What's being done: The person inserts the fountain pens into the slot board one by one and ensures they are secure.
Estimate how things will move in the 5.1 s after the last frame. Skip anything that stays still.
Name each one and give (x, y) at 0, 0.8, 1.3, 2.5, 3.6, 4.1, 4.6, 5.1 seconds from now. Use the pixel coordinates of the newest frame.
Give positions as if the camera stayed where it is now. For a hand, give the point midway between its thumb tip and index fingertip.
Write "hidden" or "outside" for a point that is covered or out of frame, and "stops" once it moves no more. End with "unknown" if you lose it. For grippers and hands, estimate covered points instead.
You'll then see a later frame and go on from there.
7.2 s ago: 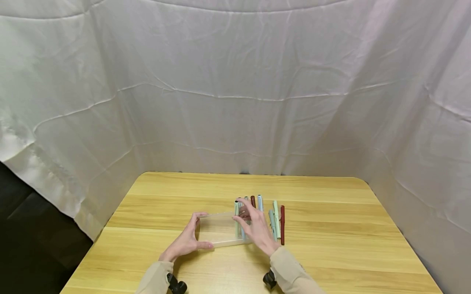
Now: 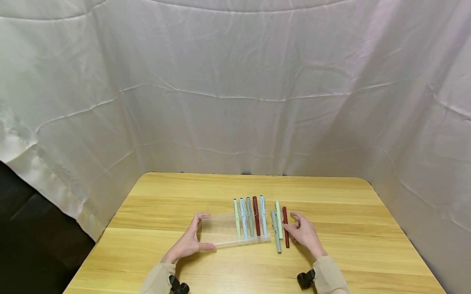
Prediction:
dark red fountain pen: (286, 227) (289, 230) (290, 230) (290, 231) (292, 227) (291, 223) (290, 219) (283, 216)
right hand: (289, 219) (289, 216) (290, 217) (290, 217) (294, 211) (293, 208) (292, 206) (285, 203)

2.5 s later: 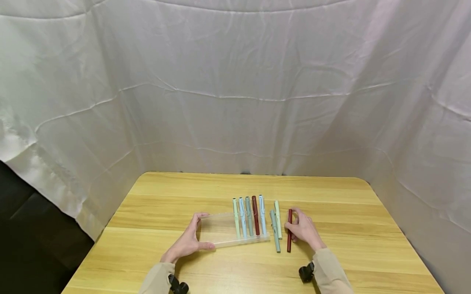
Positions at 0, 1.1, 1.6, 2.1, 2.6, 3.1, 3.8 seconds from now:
dark red fountain pen: (289, 230) (291, 227) (290, 222) (289, 218) (282, 215) (274, 213) (264, 212)
right hand: (290, 216) (293, 211) (292, 208) (291, 205) (284, 203) (276, 203) (265, 202)

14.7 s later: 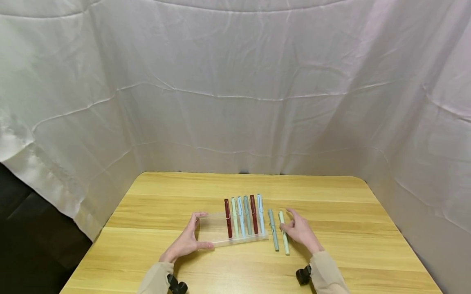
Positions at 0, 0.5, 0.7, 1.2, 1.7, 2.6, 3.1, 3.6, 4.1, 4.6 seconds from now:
light green fountain pen: (284, 233) (285, 233) (285, 233) (285, 233) (284, 230) (282, 223) (280, 219) (277, 216) (273, 214) (265, 213)
right hand: (285, 216) (283, 217) (283, 217) (283, 217) (284, 214) (282, 207) (282, 205) (279, 204) (274, 203) (267, 202)

